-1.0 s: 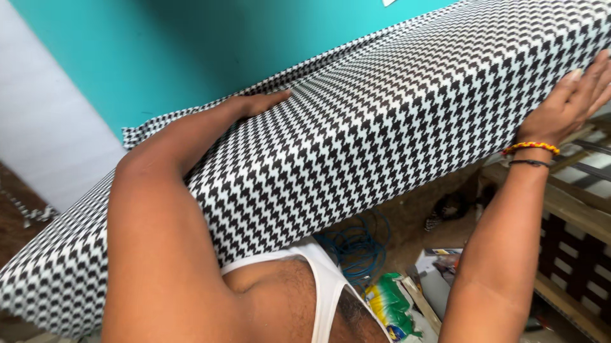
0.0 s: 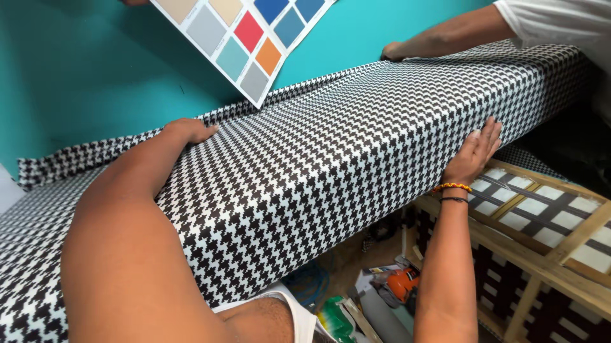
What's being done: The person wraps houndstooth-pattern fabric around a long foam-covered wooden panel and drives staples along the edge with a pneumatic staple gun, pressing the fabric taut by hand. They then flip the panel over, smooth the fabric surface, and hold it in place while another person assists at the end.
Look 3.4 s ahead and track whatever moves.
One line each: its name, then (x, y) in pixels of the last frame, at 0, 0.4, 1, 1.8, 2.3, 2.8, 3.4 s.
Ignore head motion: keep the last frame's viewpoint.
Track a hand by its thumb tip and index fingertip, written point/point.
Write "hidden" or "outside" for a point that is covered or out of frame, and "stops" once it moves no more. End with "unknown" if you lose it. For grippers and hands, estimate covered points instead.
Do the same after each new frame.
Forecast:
long houndstooth upholstered panel: (320, 171) (317, 157) (339, 174) (365, 159) (358, 163) (352, 166) (320, 181)
left hand: (226, 128)/(207, 129) (230, 125)/(217, 116) (229, 284)/(206, 246) (207, 280)/(177, 230) (213, 279)/(185, 235) (222, 281)/(195, 234) (224, 311)/(212, 254)
right hand: (478, 133)/(490, 117) (468, 125)/(484, 110) (456, 110)/(472, 96) (446, 113)/(465, 99) (452, 113)/(469, 99) (455, 114)/(470, 99) (461, 122)/(476, 108)

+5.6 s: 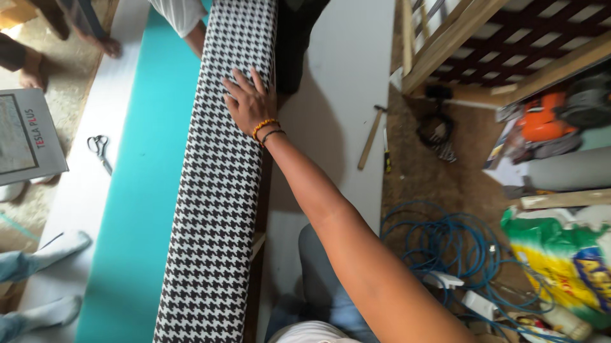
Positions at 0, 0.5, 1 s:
long houndstooth upholstered panel: (220, 162) (218, 176) hidden
right hand: (226, 95)/(222, 77) (234, 134)/(232, 106) (506, 321)/(505, 317)

